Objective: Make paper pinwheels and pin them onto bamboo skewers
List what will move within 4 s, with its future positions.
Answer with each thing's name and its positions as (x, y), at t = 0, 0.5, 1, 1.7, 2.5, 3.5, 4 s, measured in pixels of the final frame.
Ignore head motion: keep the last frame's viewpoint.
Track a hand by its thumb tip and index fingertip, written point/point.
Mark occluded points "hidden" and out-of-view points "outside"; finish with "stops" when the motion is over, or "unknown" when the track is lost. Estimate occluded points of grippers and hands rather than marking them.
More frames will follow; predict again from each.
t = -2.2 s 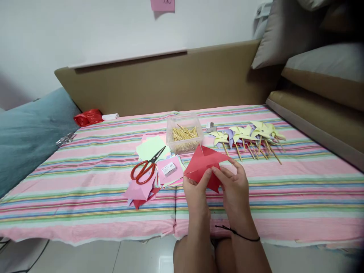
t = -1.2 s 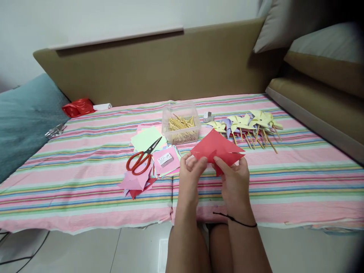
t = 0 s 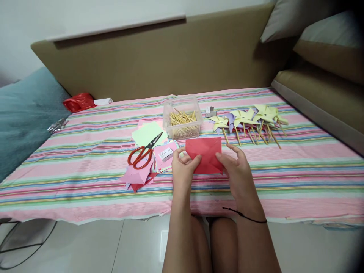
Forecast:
red pinwheel paper: (204, 155) (197, 147) (204, 150) (207, 150) (206, 150) (210, 166) (222, 155)
left hand: (203, 154)/(187, 149) (195, 149)/(187, 151) (204, 153)/(196, 156) (207, 153)/(194, 152) (205, 154)/(193, 153) (210, 166)/(191, 154) (201, 152)/(181, 146)
right hand: (218, 153)/(226, 144) (203, 156)/(203, 153) (206, 153)/(210, 153) (209, 153)/(223, 149) (207, 153)/(224, 148) (212, 167)/(223, 147) (220, 157)/(229, 147)

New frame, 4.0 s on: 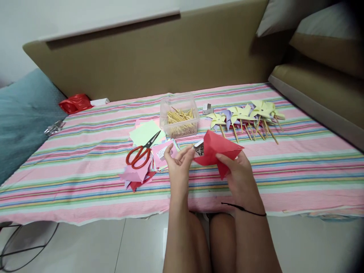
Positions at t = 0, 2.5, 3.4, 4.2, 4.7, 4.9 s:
red pinwheel paper: (219, 152) (199, 150) (206, 150) (207, 148) (200, 150) (205, 159)
left hand: (197, 150)/(178, 145) (193, 147)/(176, 151) (201, 149)/(180, 149) (205, 150)/(183, 147) (197, 150)/(177, 150) (202, 158)/(182, 152)
right hand: (216, 154)/(225, 144) (279, 164)/(271, 169) (207, 154)/(209, 153) (208, 150)/(215, 149) (230, 145)/(221, 141) (219, 152)/(218, 146)

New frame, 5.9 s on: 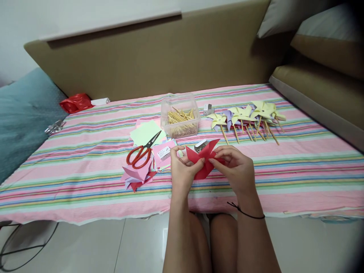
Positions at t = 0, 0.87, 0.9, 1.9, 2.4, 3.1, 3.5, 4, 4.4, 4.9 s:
red pinwheel paper: (204, 159) (208, 158) (208, 158) (173, 151) (178, 153) (185, 149) (186, 146) (196, 147) stops
metal thumbtack: hidden hidden hidden hidden hidden hidden (217, 161) (220, 146) (223, 141) (205, 149)
left hand: (205, 157)/(185, 151) (208, 157)/(189, 147) (208, 157)/(189, 146) (170, 153)/(156, 153) (175, 154)/(159, 155) (183, 149)/(166, 151) (186, 146)/(168, 147) (196, 147)/(176, 147) (197, 146)/(178, 146) (201, 148)/(180, 145)
right hand: (211, 159)/(216, 158) (210, 157)/(226, 148) (211, 156)/(226, 147) (203, 149)/(199, 152) (203, 148)/(201, 155) (222, 160)/(224, 165) (222, 161)/(216, 159) (223, 144)/(224, 146) (224, 139)/(225, 140) (205, 150)/(205, 150)

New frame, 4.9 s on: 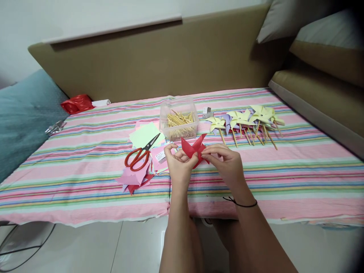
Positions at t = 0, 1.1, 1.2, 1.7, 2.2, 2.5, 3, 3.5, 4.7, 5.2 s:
red pinwheel paper: (195, 151) (196, 151) (196, 151) (196, 152) (198, 154) (199, 156) (199, 157) (200, 156) (183, 157) (169, 155)
left hand: (198, 153)/(178, 149) (198, 154)/(179, 150) (199, 155)/(179, 150) (196, 155)/(176, 151) (198, 156)/(179, 149) (199, 157)/(179, 146) (200, 157)/(180, 150) (201, 157)/(182, 147) (180, 156)/(168, 151) (168, 155)/(165, 149)
right hand: (203, 154)/(202, 154) (201, 154)/(201, 154) (200, 155)/(201, 154) (201, 155)/(215, 147) (199, 157)/(213, 144) (202, 157)/(215, 144) (201, 157)/(216, 144) (202, 156)/(214, 143) (176, 124)/(179, 123) (190, 133)/(191, 130)

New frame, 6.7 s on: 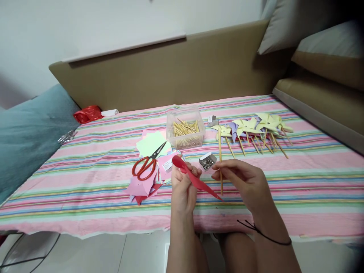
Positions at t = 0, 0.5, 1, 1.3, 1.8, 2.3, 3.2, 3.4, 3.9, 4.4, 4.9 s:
red pinwheel paper: (192, 177) (194, 174) (195, 178) (193, 177) (195, 180) (198, 182) stops
bamboo skewer: (220, 159) (213, 173) (211, 170) (209, 173) (210, 175) (209, 176) stops
left hand: (190, 170)/(183, 160) (192, 170)/(177, 155) (194, 172)/(178, 160) (192, 173)/(177, 162) (191, 175)/(176, 162) (192, 176)/(175, 164) (193, 176)/(176, 166) (194, 176)/(176, 166) (191, 178)/(176, 167) stops
right hand: (223, 169)/(219, 167) (213, 173)/(208, 173) (212, 170)/(205, 171) (210, 173)/(202, 173) (214, 177)/(204, 173) (217, 180)/(205, 175) stops

